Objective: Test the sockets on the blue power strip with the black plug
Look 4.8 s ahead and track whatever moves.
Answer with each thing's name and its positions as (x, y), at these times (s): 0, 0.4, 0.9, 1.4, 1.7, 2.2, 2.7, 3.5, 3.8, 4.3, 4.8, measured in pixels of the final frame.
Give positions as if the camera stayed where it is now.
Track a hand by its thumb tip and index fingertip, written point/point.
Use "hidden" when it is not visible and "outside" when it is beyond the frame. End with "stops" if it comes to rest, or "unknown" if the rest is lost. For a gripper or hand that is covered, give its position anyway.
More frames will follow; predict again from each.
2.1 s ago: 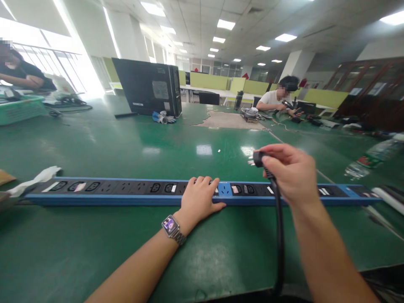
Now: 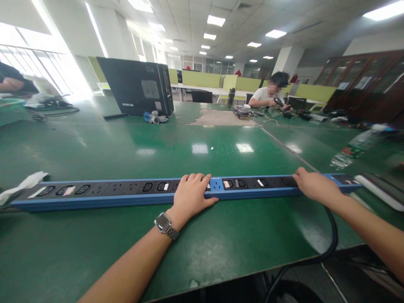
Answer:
black plug with cable: (299, 179) (289, 159) (181, 172) (172, 184) (178, 185) (175, 185) (175, 184) (176, 179) stops
left hand: (216, 198)/(211, 177) (220, 197)/(212, 169) (189, 170)/(188, 160) (182, 185)/(182, 179) (185, 186)/(185, 174) (186, 181)/(178, 176) (185, 180)/(179, 180) (185, 176)/(180, 176) stops
right hand: (294, 176)/(298, 179) (284, 158)/(288, 161) (214, 170)/(214, 174) (226, 179)/(225, 188) (225, 180)/(225, 188) (231, 175)/(233, 175) (230, 175)/(230, 179) (229, 172)/(228, 174) (230, 172)/(229, 173) (237, 167)/(232, 170) (236, 166)/(237, 180)

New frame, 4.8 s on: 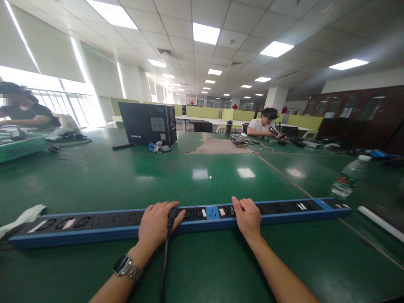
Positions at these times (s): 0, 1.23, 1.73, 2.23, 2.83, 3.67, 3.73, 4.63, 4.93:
black plug with cable: (173, 213) (172, 214) (173, 214) (174, 214) (204, 207) (216, 213) (216, 213) (217, 217) (216, 223)
left hand: (184, 211)/(179, 206) (185, 211)/(179, 208) (185, 212)/(179, 208) (180, 219)/(180, 207) (210, 210)/(206, 200) (220, 225)/(215, 200) (219, 225)/(215, 202) (220, 232)/(215, 212) (218, 237)/(214, 217)

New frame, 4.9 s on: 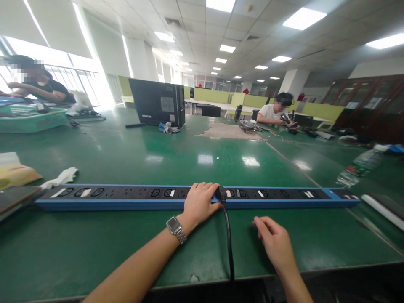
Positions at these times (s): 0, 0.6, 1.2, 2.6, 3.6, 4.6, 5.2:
black plug with cable: (221, 193) (222, 194) (256, 178) (255, 192) hidden (226, 190) (179, 186)
left hand: (222, 204)/(220, 188) (221, 202)/(223, 186) (224, 205)/(220, 179) (224, 202)/(221, 180) (224, 202)/(221, 181) (221, 197)/(217, 170) (189, 190)/(188, 185)
right hand: (256, 219)/(253, 228) (254, 216)/(254, 229) (258, 185)/(259, 198) (258, 195)/(259, 205) unknown

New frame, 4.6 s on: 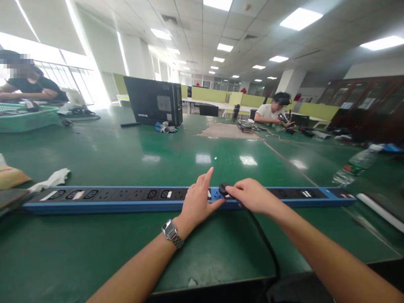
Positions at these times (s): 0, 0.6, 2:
black plug with cable: (225, 190) (176, 187) (222, 194)
left hand: (219, 197)/(215, 170) (187, 190)/(185, 185) (217, 200)/(224, 184)
right hand: (226, 187)/(237, 201) (243, 201)/(244, 212) (227, 192)/(226, 209)

